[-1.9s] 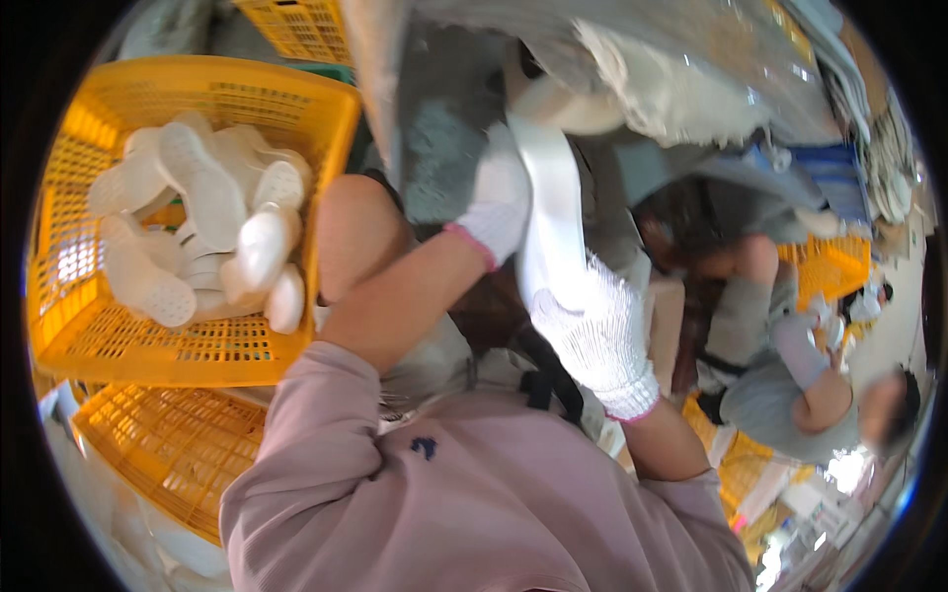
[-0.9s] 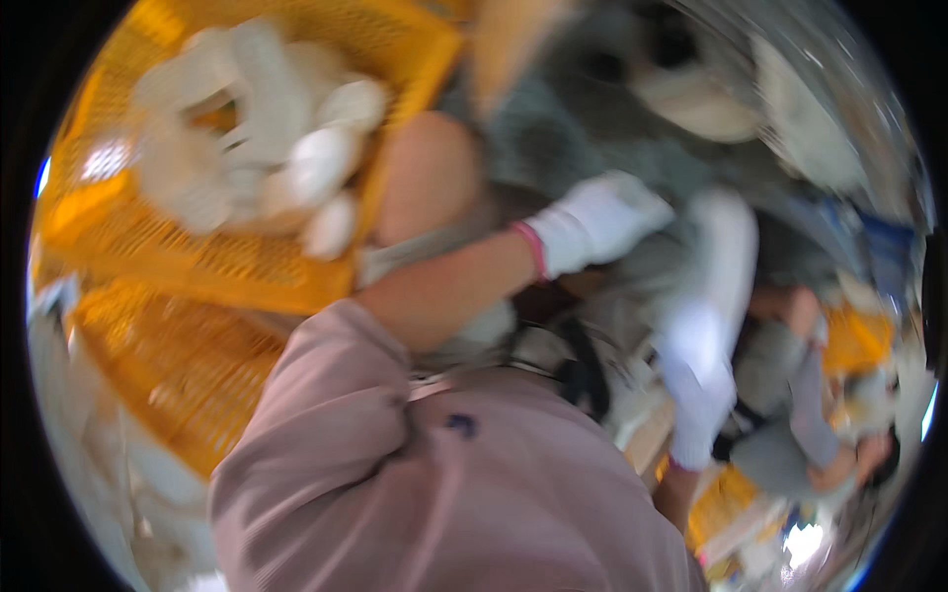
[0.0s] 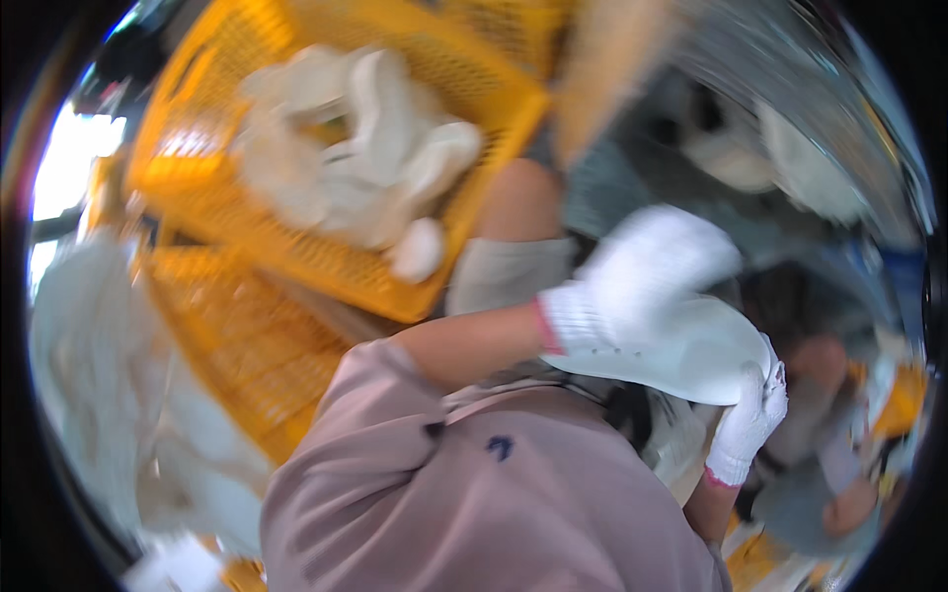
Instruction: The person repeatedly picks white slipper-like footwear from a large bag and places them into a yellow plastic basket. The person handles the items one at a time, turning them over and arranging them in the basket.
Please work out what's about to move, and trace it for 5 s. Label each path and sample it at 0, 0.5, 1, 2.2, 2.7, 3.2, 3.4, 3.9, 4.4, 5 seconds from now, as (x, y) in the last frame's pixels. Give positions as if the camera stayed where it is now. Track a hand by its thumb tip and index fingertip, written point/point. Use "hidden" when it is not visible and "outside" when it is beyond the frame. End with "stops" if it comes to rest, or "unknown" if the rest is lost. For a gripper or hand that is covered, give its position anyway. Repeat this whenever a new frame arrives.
white shoe sole: (667, 346) (783, 293) (705, 240) (720, 240) (689, 200) (672, 252) (680, 250) (696, 194) (689, 190) (689, 242)
left hand: (694, 319)/(714, 270) (750, 210)/(759, 212) (690, 227)/(678, 217) (695, 190)/(718, 206) (661, 160)/(691, 181) (678, 142)/(703, 151) (661, 157)/(703, 195) (671, 141)/(711, 150) (651, 161)/(675, 170) (658, 135)/(690, 161)
right hand: (754, 360)/(757, 336) (777, 340)/(788, 326) (764, 199)/(761, 199) (685, 308)/(690, 271) (679, 228)/(691, 228) (661, 227)/(662, 194) (640, 288)/(673, 259) (671, 213)/(698, 199) (667, 193)/(693, 187) (669, 212)/(663, 197)

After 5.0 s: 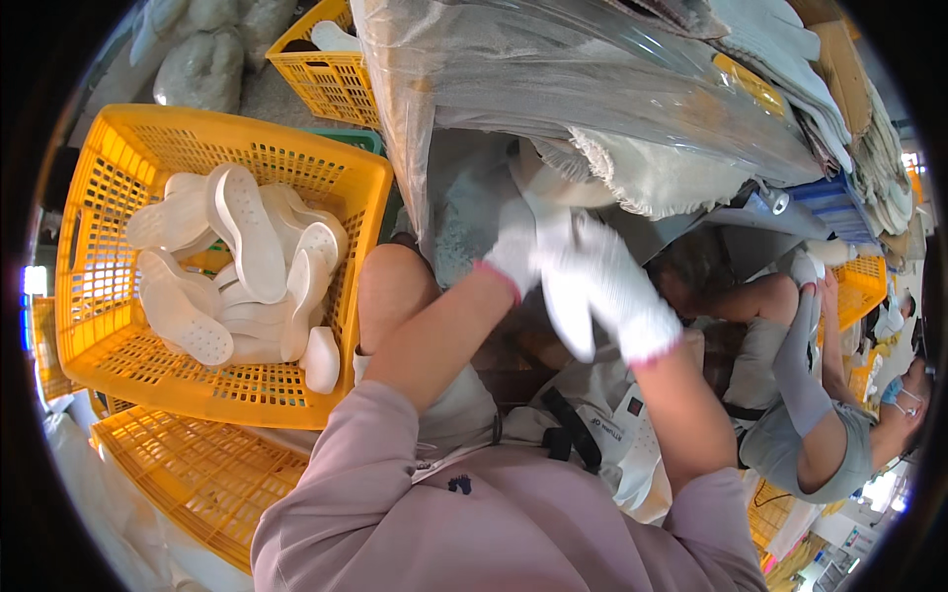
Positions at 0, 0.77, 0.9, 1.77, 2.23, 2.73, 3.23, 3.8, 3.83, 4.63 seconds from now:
white shoe sole: (563, 281) (559, 310) (577, 306) hidden hidden hidden hidden hidden hidden hidden
white shoe sole: (247, 231) (247, 231) (247, 231) (258, 235) (604, 315) (588, 200) (657, 236) (613, 267) (624, 263) (558, 223)
left hand: (511, 169)/(551, 185) (497, 196)/(565, 199) (513, 211)/(578, 215) (262, 257)/(261, 261) (588, 305)/(590, 284) (543, 188)/(534, 190) (632, 193)/(623, 190) (619, 252)/(609, 244) (621, 241)/(615, 235) (530, 185)/(566, 190)
right hand: (526, 268)/(525, 242) (593, 313)/(549, 318) (592, 335)/(572, 319) (683, 410)/(688, 403) (641, 376)/(635, 353) (645, 233)/(657, 226) (668, 260)/(691, 232) (632, 214)/(638, 203) (633, 240)/(641, 219) (555, 253)/(563, 239)

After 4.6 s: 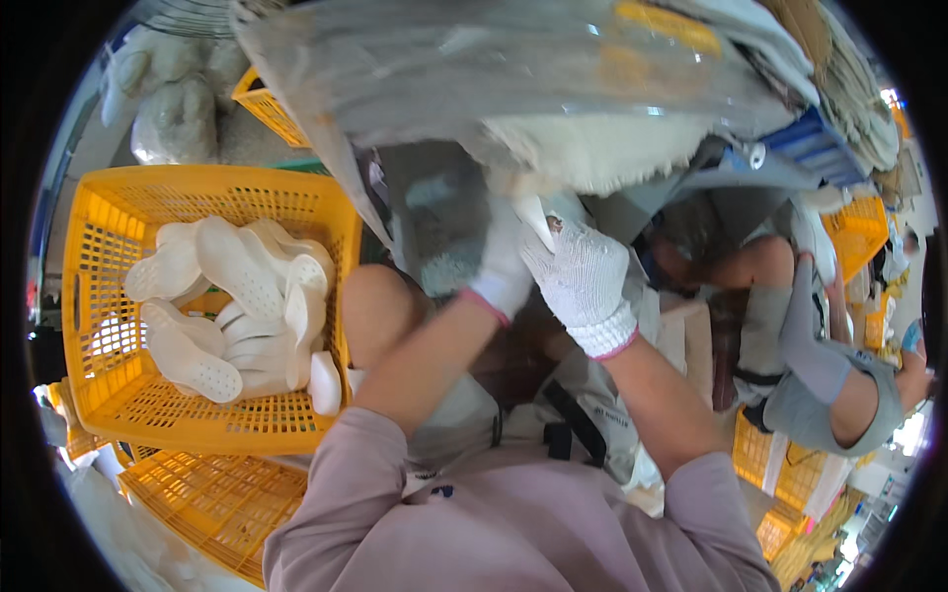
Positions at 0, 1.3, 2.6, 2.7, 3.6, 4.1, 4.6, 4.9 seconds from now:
white shoe sole: (533, 215) (523, 214) (547, 274) (555, 290) hidden hidden hidden hidden
white shoe sole: (240, 268) (240, 268) (240, 268) (240, 268) (231, 261) (620, 320) (606, 199) (523, 239)
left hand: (499, 182)/(537, 180) (500, 192)/(513, 185) (499, 196)/(550, 197) (493, 207)/(548, 205) (225, 276)/(223, 281) (541, 303)/(521, 251) (565, 162)/(571, 160) (522, 242)/(512, 215)
right hand: (529, 246)/(535, 230) (505, 230)/(528, 217) (574, 360)/(577, 335) (601, 380)/(604, 352) (713, 380)/(716, 371) (682, 352)/(674, 333) (626, 248)/(636, 228) (608, 170)/(607, 173)

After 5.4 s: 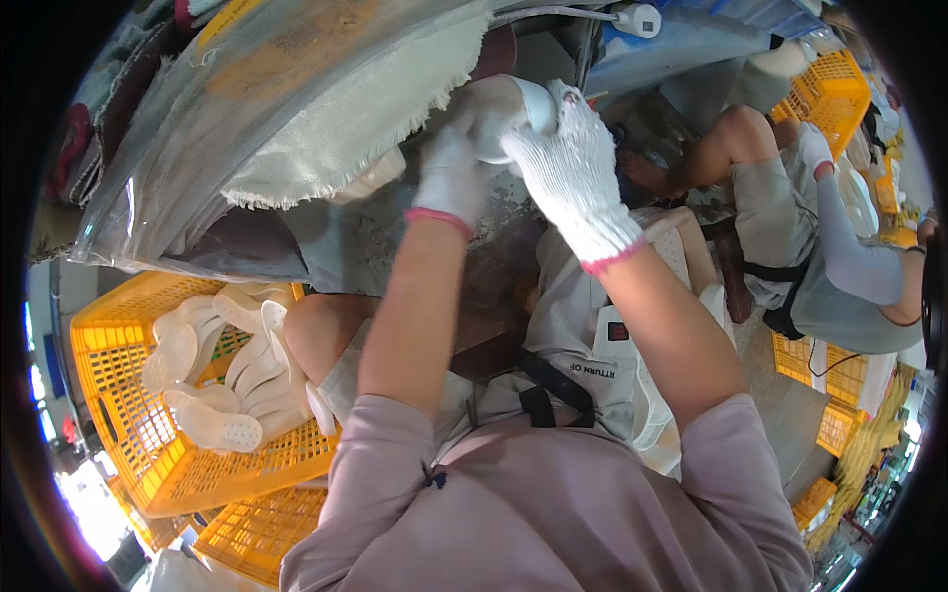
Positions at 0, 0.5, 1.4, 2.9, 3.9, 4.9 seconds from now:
white shoe sole: (511, 115) (487, 188) (410, 186) (414, 198) (414, 201) (458, 244)
left hand: (463, 109)/(472, 111) (488, 145)/(491, 147) (386, 180)/(439, 155) (394, 167)/(424, 152) (399, 145)/(428, 135) (400, 187)/(432, 189)
right hand: (512, 134)/(541, 117) (500, 221)/(483, 167) (406, 222)/(417, 205) (399, 233)/(423, 201) (421, 251)/(420, 233) (453, 265)/(460, 251)

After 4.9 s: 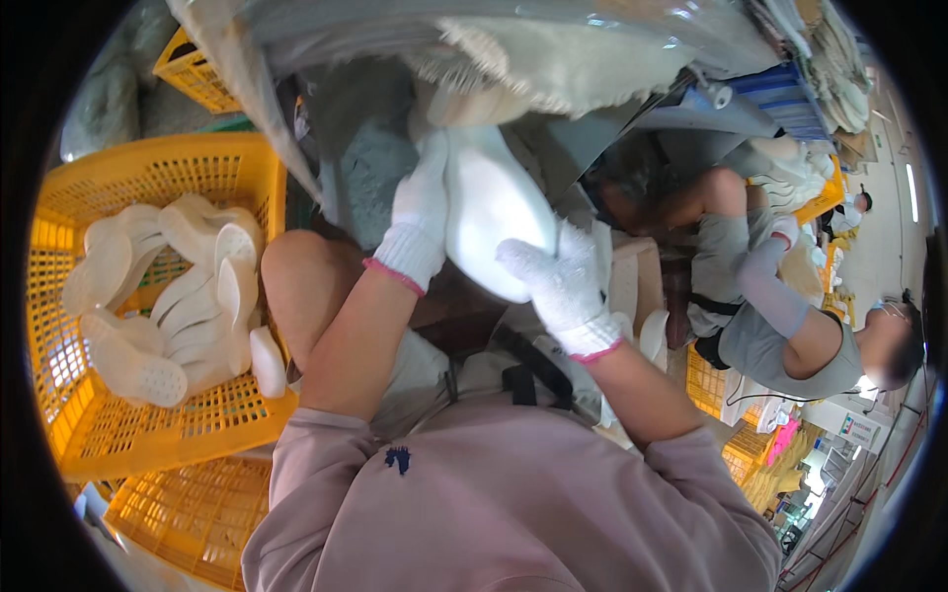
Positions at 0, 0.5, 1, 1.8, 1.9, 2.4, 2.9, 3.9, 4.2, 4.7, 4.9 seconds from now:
white shoe sole: (495, 210) (514, 236) (500, 247) (641, 348) (639, 355) hidden hidden hidden hidden hidden hidden
white shoe sole: (234, 306) (234, 306) (234, 306) (234, 306) (240, 280) (382, 255) (616, 183) (569, 125) (468, 146) (533, 148) (492, 202)
left hand: (430, 138)/(452, 153) (445, 148)/(475, 136) (429, 154)/(468, 136) (258, 259)/(227, 244) (240, 274)/(217, 256) (332, 296)/(300, 256) (560, 129)/(566, 128) (539, 93)/(537, 104) (452, 150)/(435, 139) (519, 130)/(536, 140) (429, 122)/(509, 131)
right hand: (494, 227)/(496, 217) (548, 316)/(530, 291) (543, 333)/(529, 299) (639, 370)/(649, 363) (640, 333)/(647, 322) (517, 311)/(505, 247) (635, 247)/(650, 214) (611, 154)/(629, 134) (573, 104)/(562, 113) (571, 227)/(548, 200) (504, 254)/(494, 213)

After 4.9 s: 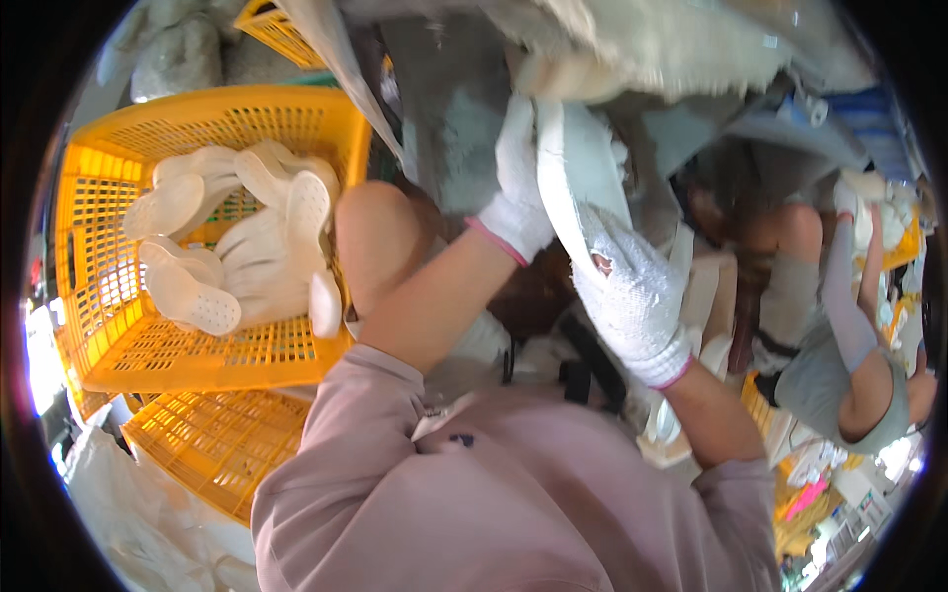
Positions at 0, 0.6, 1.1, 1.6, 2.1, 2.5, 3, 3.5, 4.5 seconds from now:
white shoe sole: (578, 185) (558, 132) (550, 138) (559, 127) (567, 208) (578, 221) (574, 189) (547, 131) (576, 145)
left hand: (520, 93)/(602, 115) (527, 96)/(566, 108) (539, 148)/(520, 111) (588, 126)/(577, 118) (500, 74)/(557, 91) (516, 104)/(542, 115) (513, 99)/(577, 118) (516, 97)/(545, 100) (525, 82)/(572, 87)
right hand: (582, 239)/(577, 193) (547, 165)/(564, 156) (546, 161)/(559, 167) (544, 140)/(561, 124) (538, 198)/(533, 190) (577, 212)/(568, 153) (553, 252)/(580, 222) (529, 148)/(555, 128) (569, 179)/(572, 164)

